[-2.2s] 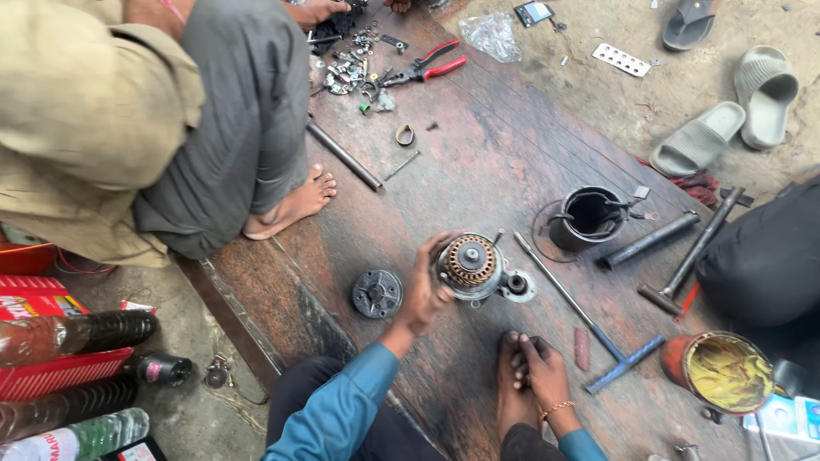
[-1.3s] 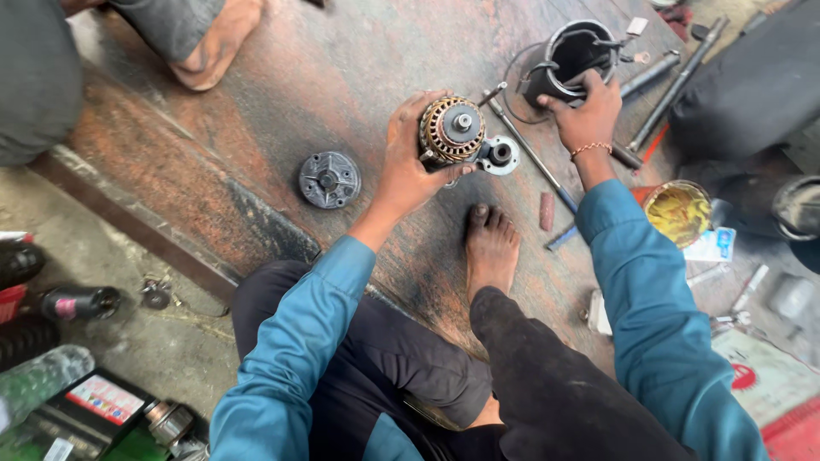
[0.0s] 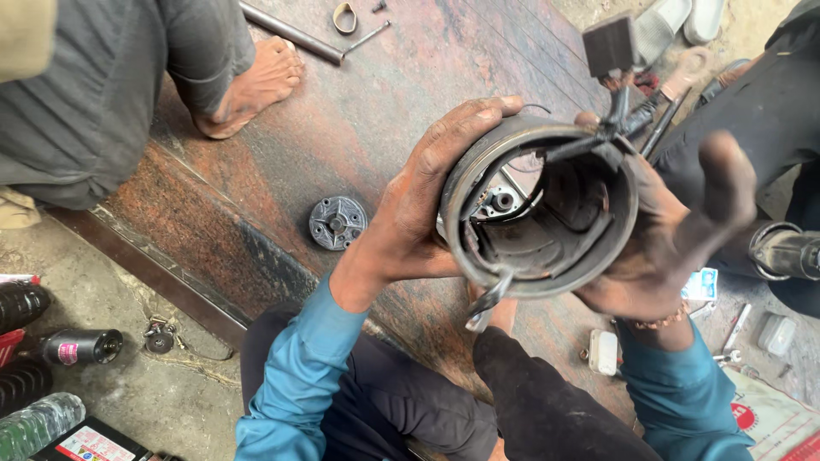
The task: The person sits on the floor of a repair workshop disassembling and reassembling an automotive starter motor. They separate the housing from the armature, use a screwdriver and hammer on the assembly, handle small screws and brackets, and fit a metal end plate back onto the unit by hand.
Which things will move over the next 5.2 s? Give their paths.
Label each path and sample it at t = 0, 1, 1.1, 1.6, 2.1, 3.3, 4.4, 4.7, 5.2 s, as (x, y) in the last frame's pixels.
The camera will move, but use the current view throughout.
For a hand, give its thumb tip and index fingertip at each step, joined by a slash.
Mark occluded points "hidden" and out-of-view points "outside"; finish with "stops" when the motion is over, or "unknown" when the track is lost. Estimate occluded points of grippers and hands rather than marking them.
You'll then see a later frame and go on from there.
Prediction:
black cylindrical motor housing with brush leads: hidden (514, 152) hidden hidden hidden (480, 78) (517, 68) (516, 73) outside
left hand: (526, 275)/(497, 118) (546, 246)/(404, 164) (539, 240)/(411, 136) (468, 344)/(543, 195) (463, 239)/(472, 161) (396, 131)/(469, 112) (408, 139)/(461, 99) (409, 130)/(455, 94) (415, 120)/(470, 101)
right hand: (517, 255)/(692, 136) (545, 187)/(504, 75) (548, 224)/(534, 86) (690, 302)/(566, 126) (647, 208)/(514, 178) (498, 237)/(597, 143) (536, 221)/(588, 107) (526, 209)/(584, 105) (536, 216)/(578, 97)

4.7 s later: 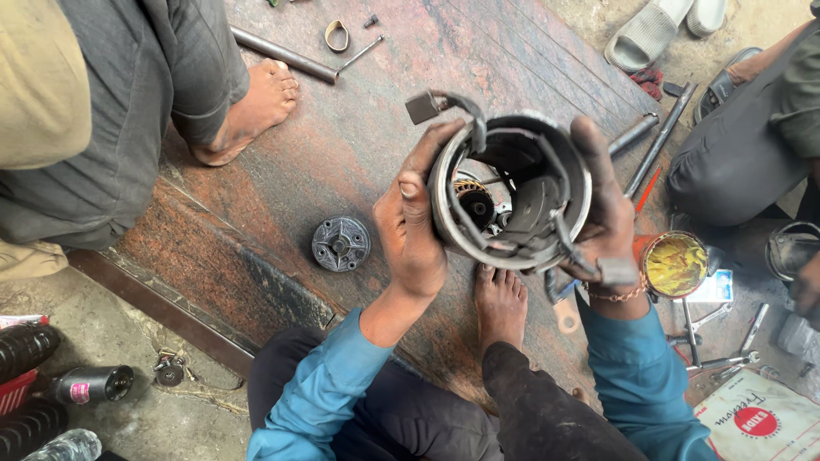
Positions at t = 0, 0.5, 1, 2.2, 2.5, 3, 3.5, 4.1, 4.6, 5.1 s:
starter motor armature with drive housing: (474, 205) (474, 205) (474, 205) (474, 205) (474, 205) (474, 205) (466, 203) (444, 166) (442, 165) (434, 178)
black cylindrical motor housing with brush leads: (510, 190) (513, 197) (525, 212) (483, 200) (476, 203) (469, 207) (467, 204) (445, 160) (444, 162) (486, 168)
left hand: (404, 184)/(450, 134) (409, 175)/(467, 140) (422, 162)/(471, 141) (418, 222)/(433, 167) (410, 220)/(430, 166) (373, 194)/(426, 165) (411, 242)/(407, 195) (399, 199)/(387, 144) (435, 214)/(397, 137) (452, 211)/(391, 124)
right hand: (530, 242)/(586, 132) (541, 261)/(580, 144) (623, 183)/(546, 163) (519, 235)/(504, 131) (511, 239)/(490, 135) (506, 244)/(503, 138) (501, 238)/(504, 189) (446, 233)/(477, 172) (441, 218)/(471, 146) (493, 221)/(549, 117)

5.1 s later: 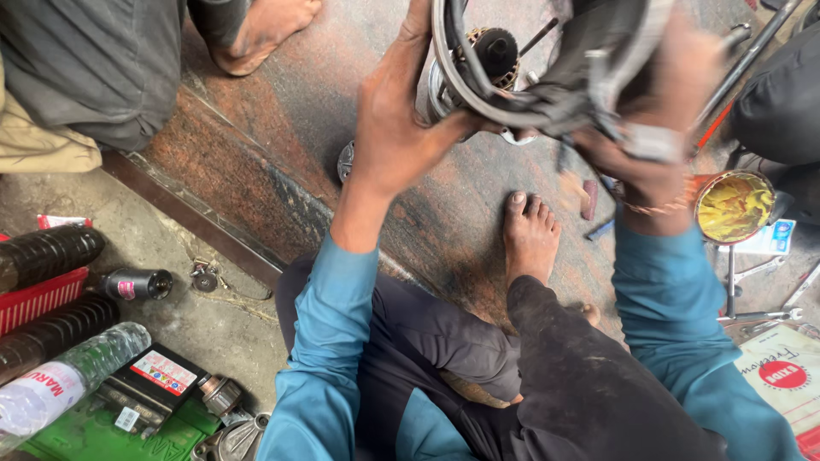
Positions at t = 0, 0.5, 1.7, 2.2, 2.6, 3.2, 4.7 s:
starter motor armature with drive housing: (477, 70) (477, 70) (483, 77) (477, 93) (477, 93) (477, 93) (469, 95)
black cylindrical motor housing with brush leads: (545, 51) (477, 218) (467, 224) stops
thin black rubber seal ring: (578, 43) (578, 43) (578, 43) outside (427, 142) (490, 25) (457, 94)
left hand: (494, 115)/outside (454, 240)/(457, 163) (484, 133)/(437, 33) (452, 123)/(414, 60) (432, 94)/(445, 93) (423, 32)/(449, 29) (435, 94)/(418, 79)
right hand: (542, 126)/outside (501, 258)/(513, 180) (568, 108)/(578, 96) (636, 28)/(652, 24) (433, 206)/(439, 181) (496, 6)/outside (515, 66)/(521, 65)

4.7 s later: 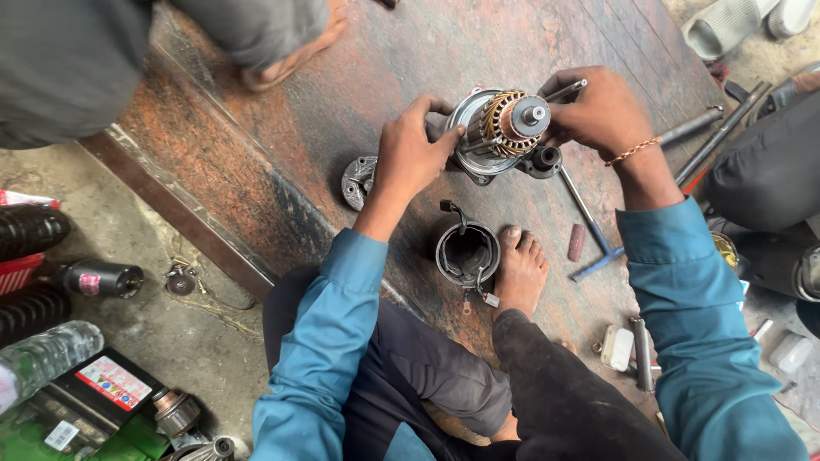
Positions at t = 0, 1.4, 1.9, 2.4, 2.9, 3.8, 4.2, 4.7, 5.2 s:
starter motor armature with drive housing: (500, 131) (501, 129) (502, 128) (501, 132) (499, 135) (479, 129) (467, 160) (510, 162) (509, 170)
long steel through bolt: hidden hidden hidden hidden hidden hidden hidden (563, 430) (577, 397)
left hand: (460, 125)/(446, 109) (458, 118)/(455, 99) (460, 144)/(462, 97) (484, 172)/(453, 92) (461, 166)/(448, 106) (441, 153)/(450, 124) (426, 162)/(432, 148) (473, 174)/(472, 145) (470, 180)/(456, 147)
right hand: (538, 111)/(541, 111) (537, 123)/(537, 92) (531, 139)/(524, 122) (522, 151)/(505, 124) (585, 153)/(555, 139) (759, 258)/(763, 251) (704, 363)/(706, 354) (567, 438)/(572, 441) (570, 394)/(586, 392)

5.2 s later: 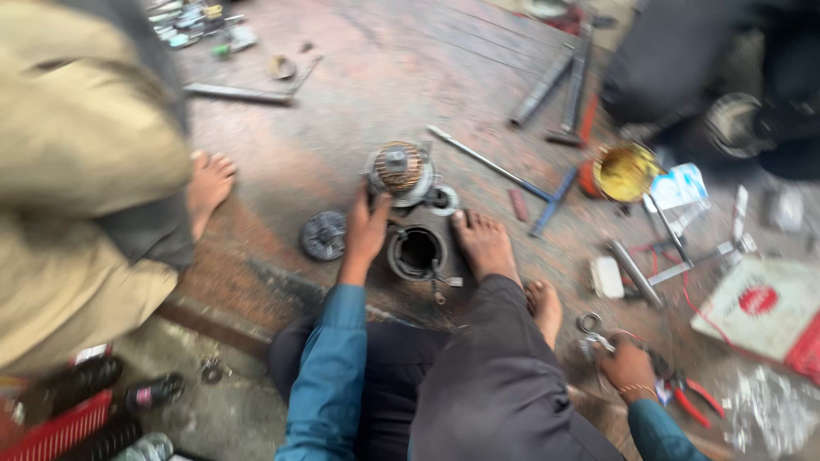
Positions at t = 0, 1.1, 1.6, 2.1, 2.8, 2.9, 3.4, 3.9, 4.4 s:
starter motor armature with drive housing: (401, 175) (409, 178) (402, 180) (402, 181) (431, 153) (433, 151) (435, 153) (428, 167) (417, 192)
long steel through bolt: (600, 341) (415, 145) (421, 144) (414, 141) (421, 144) (415, 149) (411, 147) (407, 144) hidden
left hand: (385, 197)/(368, 178) (388, 197)/(372, 157) (384, 193)/(373, 158) (381, 200)/(368, 162) (387, 191)/(367, 161) (391, 187)/(372, 159) (406, 180)/(383, 153) (381, 198)/(361, 163) (363, 186)/(365, 173)
right hand: (590, 340)/(607, 332) (435, 165)/(418, 148) (433, 167)/(414, 150) (428, 163)/(416, 146) (450, 164)/(453, 166) (450, 168)/(454, 172) (448, 168)/(448, 178) (451, 167)/(446, 163) (400, 19)/outside

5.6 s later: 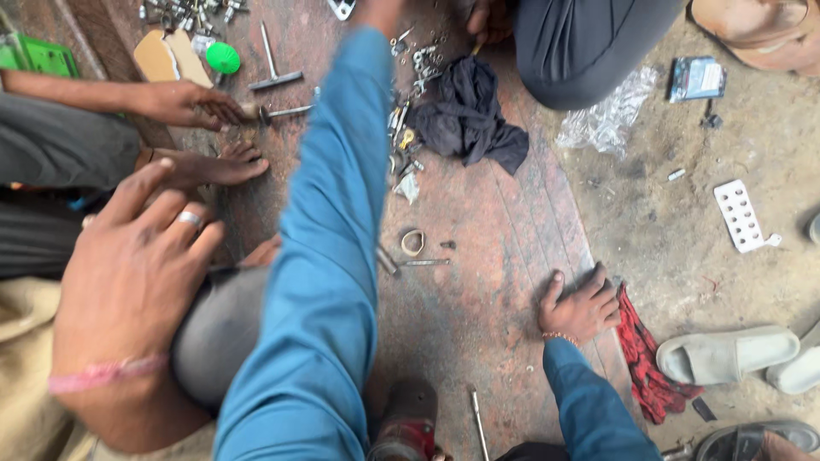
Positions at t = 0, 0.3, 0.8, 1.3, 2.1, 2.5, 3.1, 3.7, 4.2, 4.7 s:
starter motor armature with drive housing: (407, 429) (407, 429) (407, 429) (407, 429) (407, 429) (407, 429) (409, 449) outside (420, 458) (425, 443)
left hand: (355, 81)/(344, 27) (180, 262)/(198, 222) (189, 253)/(202, 227) unknown
right hand: (556, 273)/(605, 266) (557, 272)/(607, 263) (558, 273)/(606, 264) (550, 277)/(602, 271) outside outside outside outside outside outside

